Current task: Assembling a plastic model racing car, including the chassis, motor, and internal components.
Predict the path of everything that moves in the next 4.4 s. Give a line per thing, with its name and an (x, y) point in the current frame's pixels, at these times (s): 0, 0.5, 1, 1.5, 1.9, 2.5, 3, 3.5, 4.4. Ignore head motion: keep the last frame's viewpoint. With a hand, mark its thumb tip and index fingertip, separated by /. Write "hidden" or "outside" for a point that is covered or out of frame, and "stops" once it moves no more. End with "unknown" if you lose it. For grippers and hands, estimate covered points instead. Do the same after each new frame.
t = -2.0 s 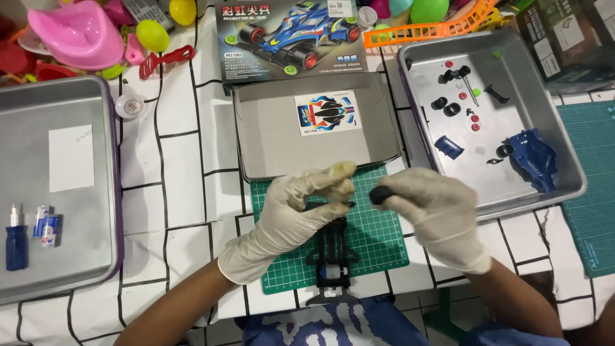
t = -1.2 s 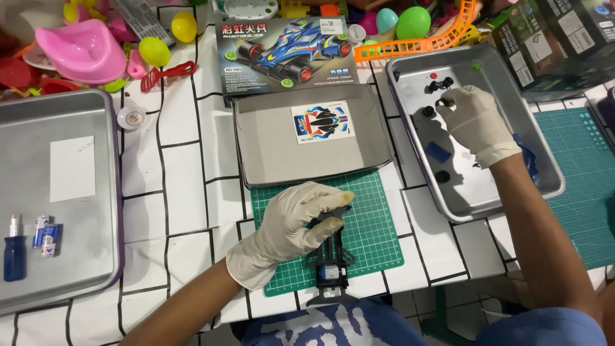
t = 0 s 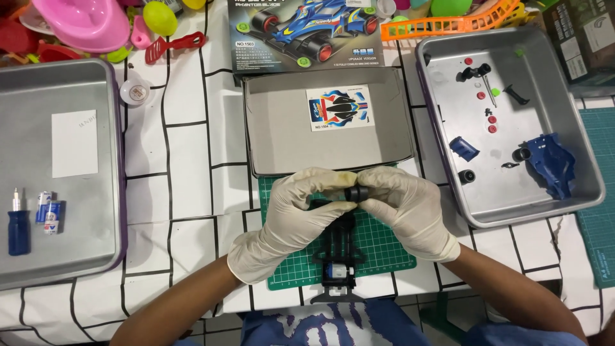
black rubber tire: (357, 193) (357, 194) (356, 195) (355, 191) (355, 200) (344, 185) (343, 193) (340, 200) (342, 200)
black wheel hub: (350, 194) (352, 196) (356, 197) (357, 189) (355, 199) (337, 178) (337, 182) (343, 186) (344, 187)
left hand: (356, 205)/(353, 173) (352, 206)/(348, 175) (357, 205)/(351, 180) (358, 204)/(348, 175) (357, 209)/(349, 190) (352, 199)/(338, 173) (351, 206)/(339, 192) (353, 217)/(348, 183) (355, 217)/(349, 188)
right hand: (359, 197)/(358, 177) (363, 195)/(360, 179) (358, 199)/(357, 179) (362, 195)/(361, 174) (353, 203)/(358, 183) (392, 200)/(389, 175) (491, 83)/(495, 96) (498, 79)/(508, 89) (485, 82)/(509, 94)

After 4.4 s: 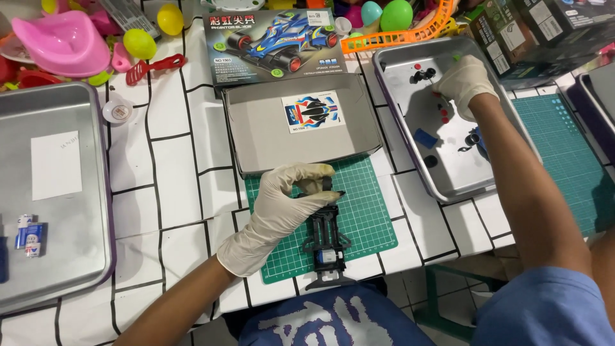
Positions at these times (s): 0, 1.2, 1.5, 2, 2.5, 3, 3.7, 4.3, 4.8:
black rubber tire: (327, 183) (325, 183) (325, 182) (325, 183) (320, 170) (322, 174) (318, 175) (317, 171) (309, 166)
black wheel hub: (327, 183) (325, 183) (325, 182) (325, 183) (320, 170) (322, 174) (318, 176) (317, 172) (312, 167)
thin metal axle: hidden hidden hidden hidden (435, 102) (352, 194) (359, 194) (356, 199) (335, 202)
left hand: (340, 197)/(332, 173) (340, 194)/(330, 169) (339, 196)/(330, 170) (339, 196)/(329, 170) (326, 183)/(321, 161) (333, 183)/(325, 161) (325, 184)/(315, 165) (323, 186)/(314, 168) (320, 178)/(311, 162)
right hand: (436, 85)/(456, 92) (425, 112)/(430, 89) (424, 113)/(429, 88) (425, 114)/(433, 75) (460, 83)/(452, 80) (363, 191)/(363, 184) (367, 188)/(367, 186) (367, 206)/(366, 205) (348, 203)/(344, 199)

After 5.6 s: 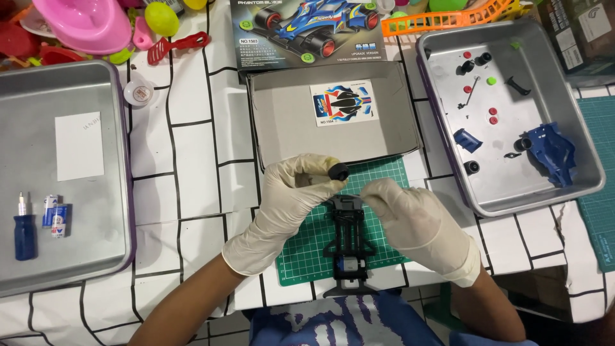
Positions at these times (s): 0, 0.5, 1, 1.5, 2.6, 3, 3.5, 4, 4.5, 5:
black car chassis with motor: (350, 246) (350, 246) (350, 246) (350, 246) (345, 245) (313, 254) (323, 232) stops
black rubber tire: (338, 172) (339, 174) (341, 183) (347, 180) (432, 235) (411, 256) (388, 278) (379, 275) (370, 270) (362, 260)
thin metal axle: (354, 197) (350, 185) (353, 190) (355, 182) (411, 218) (425, 213) (368, 253) (363, 251) (356, 248) (354, 238)
left hand: (349, 183)/(341, 166) (349, 185)/(340, 167) (345, 189)/(337, 172) (348, 185)/(337, 172) (350, 318)/(369, 231) (318, 290)/(319, 225) (351, 264)/(313, 209) (354, 262)/(312, 209) (355, 263)/(313, 211) (349, 267)/(314, 210)
right hand: (376, 203)/(363, 197) (362, 193)/(356, 190) (366, 198)/(356, 213) (373, 186)/(362, 188) (427, 243)/(427, 231) (448, 249)/(439, 233) (386, 289)/(373, 276) (379, 282)/(369, 274) (368, 270)/(362, 264) (375, 269)/(359, 260)

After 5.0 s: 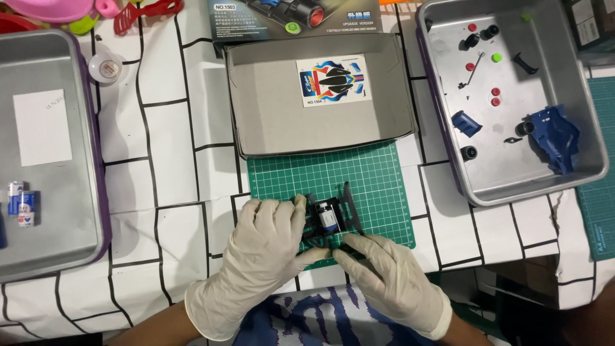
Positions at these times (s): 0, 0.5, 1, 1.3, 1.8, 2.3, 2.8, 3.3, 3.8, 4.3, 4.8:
black rubber tire: (347, 250) (331, 252) (331, 252) (331, 252) (331, 252) (331, 252) (335, 255) (337, 253) (357, 238) (357, 234) (358, 230)
thin metal axle: (339, 227) (331, 229) (331, 229) (331, 229) (331, 229) (331, 229) (332, 229) (334, 226) (342, 219) (342, 215) (341, 213)
small green gear: (496, 57) (496, 57) (436, 87) (335, 200) (330, 203) (326, 205) (332, 206) (334, 205) hidden hidden hidden
left hand: (334, 255)/(297, 196) (317, 252)/(302, 188) (340, 262)/(319, 231) (345, 264)/(320, 226) (345, 268)/(314, 211) (327, 261)/(315, 217) (322, 222)/(330, 201) (323, 221)/(330, 202) (316, 222)/(323, 202) (316, 215)/(324, 197) (313, 212)/(322, 195)
right hand: (360, 258)/(343, 251) (521, 69)/(508, 59) (449, 78)/(448, 99) (346, 198)/(343, 200) (336, 202)/(335, 207) (364, 227)/(352, 214) (335, 255)/(336, 243) (341, 252)/(341, 241) (363, 237)/(365, 234) (350, 239)/(364, 225) (353, 235)/(365, 226)

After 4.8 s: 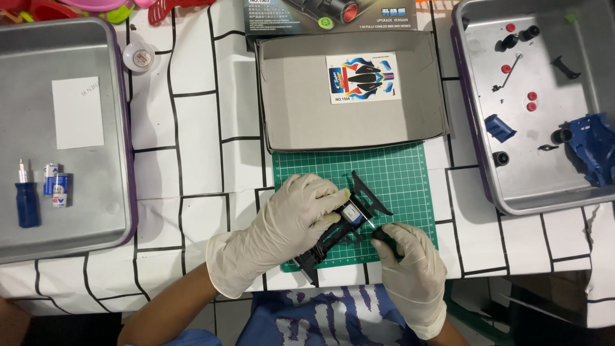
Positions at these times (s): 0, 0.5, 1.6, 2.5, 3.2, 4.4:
black wheel with tire: (501, 159) (501, 159) (501, 159) (501, 159) (501, 159) (364, 194)
black rubber tire: (381, 234) (380, 233) (378, 232) (371, 237) (367, 237) (360, 249)
left hand: (336, 213)/(346, 196) (335, 213)/(346, 196) (332, 210)/(348, 194) (335, 215)/(349, 202) (375, 264)/(334, 194) (373, 258)/(366, 198)
right hand: (374, 238)/(388, 229) (372, 239)/(392, 227) (373, 238)/(390, 226) (366, 238)/(383, 232) (517, 178)/(525, 166) (370, 195)/(364, 188)

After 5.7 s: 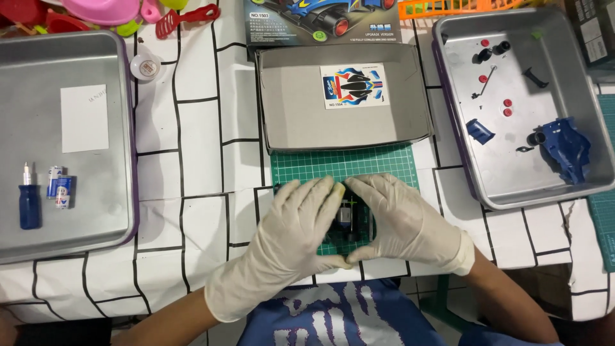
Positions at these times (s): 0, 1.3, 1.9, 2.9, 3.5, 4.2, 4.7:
black car chassis with motor: (327, 215) (339, 214) stops
black wheel with tire: (347, 191) (365, 193) (365, 193) hidden hidden hidden hidden
black rubber tire: (535, 139) (542, 135) hidden (351, 164) (354, 165) (357, 172) (358, 174)
black wheel hub: (501, 47) (501, 47) (518, 40) hidden (338, 165) (349, 177) (353, 181)
left hand: (354, 270)/(334, 182) (300, 253)/(294, 186) (306, 269)/(298, 188) (361, 179)/(352, 153) (344, 169)/(346, 146) (357, 182)/(351, 167) (358, 174)/(349, 168)
right hand: (349, 259)/(349, 177) (552, 141)/(544, 128) (524, 47)/(517, 35) (356, 159)/(344, 149) (363, 162)/(349, 153) (366, 167)/(350, 162) (365, 170)/(349, 165)

